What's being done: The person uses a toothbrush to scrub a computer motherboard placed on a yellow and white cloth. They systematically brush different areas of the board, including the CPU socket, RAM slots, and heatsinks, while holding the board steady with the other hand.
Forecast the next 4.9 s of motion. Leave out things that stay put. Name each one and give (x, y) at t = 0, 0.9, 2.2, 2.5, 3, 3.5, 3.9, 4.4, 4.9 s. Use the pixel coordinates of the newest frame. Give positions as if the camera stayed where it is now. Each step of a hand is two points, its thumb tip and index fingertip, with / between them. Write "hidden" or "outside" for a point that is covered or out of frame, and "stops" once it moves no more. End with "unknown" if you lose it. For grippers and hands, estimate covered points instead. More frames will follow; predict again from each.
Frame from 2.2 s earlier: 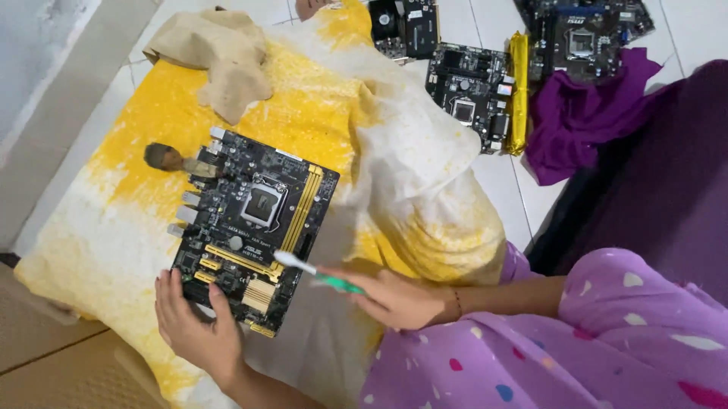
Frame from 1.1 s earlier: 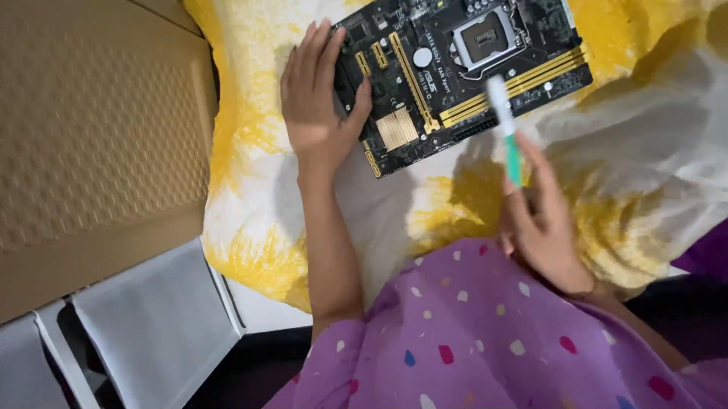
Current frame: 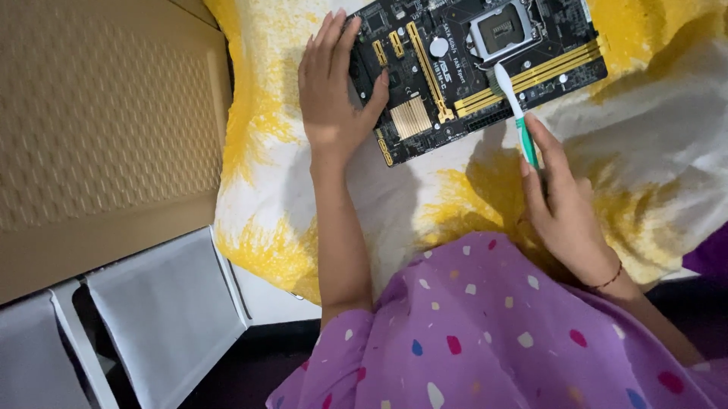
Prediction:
green and white toothbrush: (522, 124) (491, 158) (443, 161) (433, 140) (435, 138) (437, 144) (447, 162) (432, 159) (428, 159)
right hand: (526, 169)/(530, 118) (487, 201)/(495, 156) (462, 198)/(453, 155) (450, 178)/(444, 132) (451, 175)/(445, 129) (453, 179)/(448, 137) (462, 200)/(457, 167) (441, 198)/(421, 205) (436, 198)/(429, 221)

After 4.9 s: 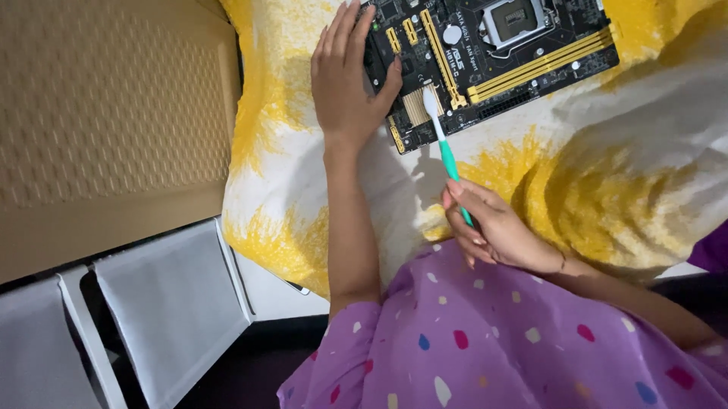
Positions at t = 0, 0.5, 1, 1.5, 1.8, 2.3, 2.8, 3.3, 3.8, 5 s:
green and white toothbrush: (445, 147) (447, 125) (441, 124) (446, 132) (451, 145) (443, 120) (449, 132) (458, 159) (449, 138) (438, 121)
right hand: (452, 185)/(444, 210) (457, 164)/(449, 188) (447, 163)/(442, 187) (454, 169)/(448, 195) (462, 185)/(454, 209) (452, 156)/(446, 184) (460, 172)/(455, 198) (470, 197)/(465, 226) (466, 178)/(458, 209) (451, 158)/(442, 185)

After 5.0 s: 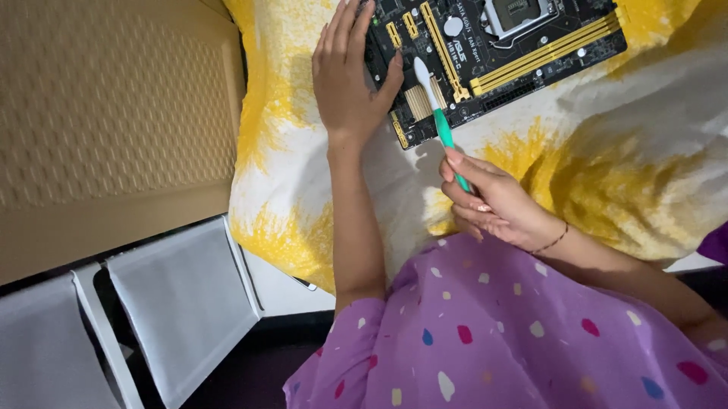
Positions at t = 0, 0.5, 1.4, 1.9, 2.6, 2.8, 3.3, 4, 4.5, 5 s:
green and white toothbrush: (439, 116) (443, 130) (447, 118) (440, 124) (437, 121) (448, 143) (436, 123) (441, 122) (435, 128) (446, 162)
right hand: (453, 153)/(444, 181) (459, 167)/(450, 196) (465, 156)/(464, 186) (455, 159)/(451, 190) (451, 157)/(445, 185) (464, 180)/(458, 208) (449, 159)/(444, 188) (458, 159)/(455, 190) (447, 165)/(443, 193) (459, 199)/(457, 224)

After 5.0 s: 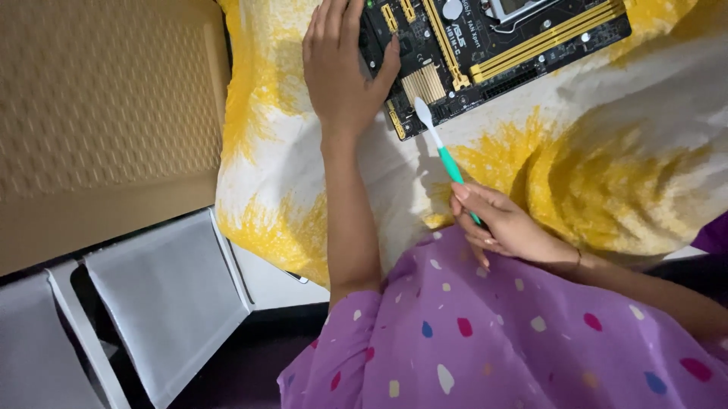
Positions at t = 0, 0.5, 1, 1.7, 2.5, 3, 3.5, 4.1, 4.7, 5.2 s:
green and white toothbrush: (444, 152) (444, 145) (433, 127) (442, 142) (445, 147) (443, 150) (433, 126) (431, 121) (427, 109) (427, 107)
right hand: (457, 191)/(455, 217) (462, 185)/(457, 212) (448, 164)/(443, 194) (460, 180)/(454, 208) (465, 182)/(460, 212) (458, 190)/(455, 218) (451, 165)/(445, 194) (446, 156)/(440, 187) (443, 148)/(436, 177) (442, 143)/(436, 175)

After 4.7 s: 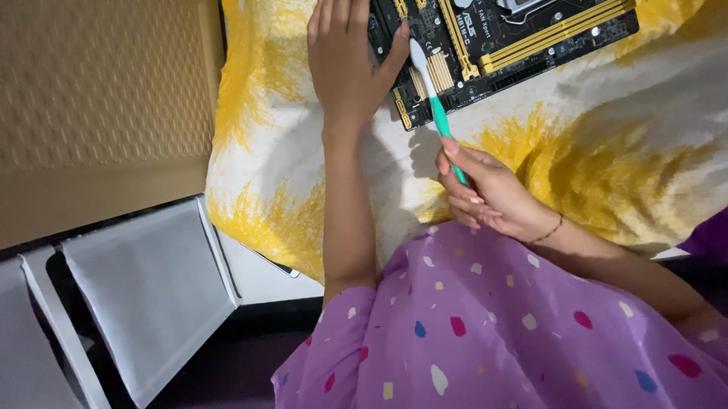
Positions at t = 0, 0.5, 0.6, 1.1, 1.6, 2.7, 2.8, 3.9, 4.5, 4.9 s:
green and white toothbrush: (436, 102) (435, 100) (434, 97) (442, 119) (456, 149) (443, 117) (443, 118) (446, 128) (448, 136) (445, 123)
right hand: (450, 142)/(441, 172) (449, 138)/(442, 170) (446, 137)/(438, 169) (457, 160)/(446, 188) (471, 187)/(464, 216) (459, 156)/(449, 186) (459, 157)/(451, 187) (463, 169)/(449, 197) (460, 177)/(452, 204) (460, 164)/(449, 193)

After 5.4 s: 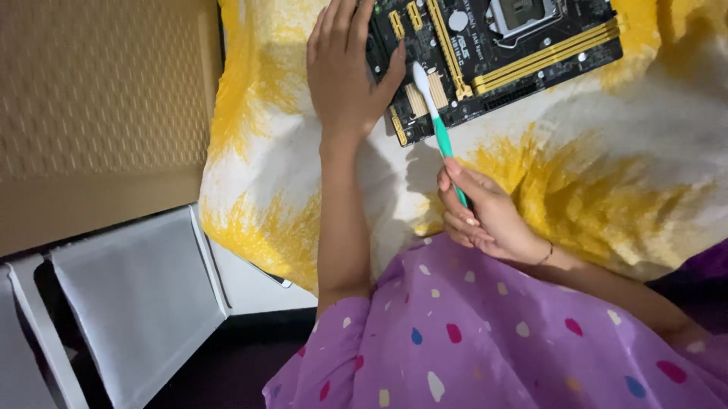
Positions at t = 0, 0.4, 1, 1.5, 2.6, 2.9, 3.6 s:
green and white toothbrush: (439, 123) (443, 126) (454, 132) (469, 148) (467, 142) (454, 115) (447, 110)
right hand: (452, 162)/(442, 189) (458, 166)/(447, 193) (471, 172)/(459, 198) (485, 188)/(473, 215) (483, 180)/(472, 206) (469, 157)/(461, 182) (460, 151)/(451, 178)

